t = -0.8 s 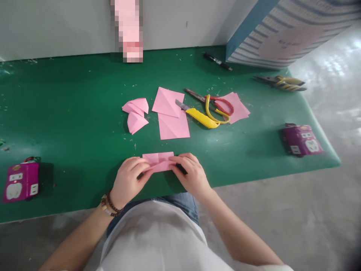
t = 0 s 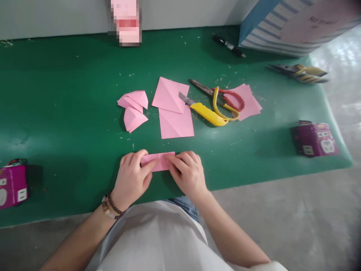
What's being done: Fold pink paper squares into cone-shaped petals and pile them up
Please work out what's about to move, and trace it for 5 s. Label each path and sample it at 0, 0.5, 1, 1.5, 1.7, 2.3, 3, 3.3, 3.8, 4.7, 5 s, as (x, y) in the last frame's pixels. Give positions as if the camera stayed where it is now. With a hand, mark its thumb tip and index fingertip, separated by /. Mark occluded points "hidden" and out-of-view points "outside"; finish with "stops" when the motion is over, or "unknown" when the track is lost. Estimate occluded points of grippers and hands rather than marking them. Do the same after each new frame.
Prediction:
pink paper square: (158, 162) (158, 162) (159, 162) (159, 162) (159, 162) (159, 162) (159, 162) (160, 162) (158, 162) (169, 168) (164, 164)
left hand: (147, 168)/(159, 160) (148, 168)/(158, 160) (150, 168)/(158, 160) (152, 167)/(158, 160) (153, 168)/(158, 161) (152, 167)/(159, 161) (147, 164)/(159, 161) (146, 163)/(156, 162) (151, 169)/(161, 149) (158, 167)/(166, 166) (148, 165)/(154, 169)
right hand: (171, 160)/(166, 158) (170, 160)/(166, 157) (173, 158)/(170, 153) (160, 198)/(156, 189) (161, 197)/(159, 189) (187, 183)/(189, 178) (155, 170)/(156, 174) (146, 170)/(147, 173) (174, 165)/(180, 153) (183, 163)/(180, 158) (181, 172)/(172, 167)

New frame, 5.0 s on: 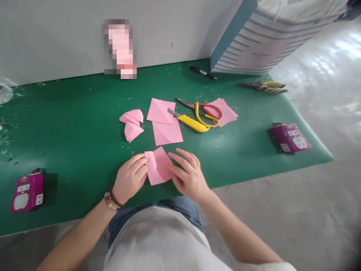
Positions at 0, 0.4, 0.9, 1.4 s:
pink paper square: (159, 166) (156, 160) (156, 158) (156, 157)
left hand: (145, 167)/(150, 170) (148, 170)/(154, 167) (152, 174)/(154, 170) (151, 168)/(153, 168)
right hand: (173, 172)/(166, 168) (170, 171)/(163, 172) (163, 168)/(159, 167) (164, 166)/(162, 167)

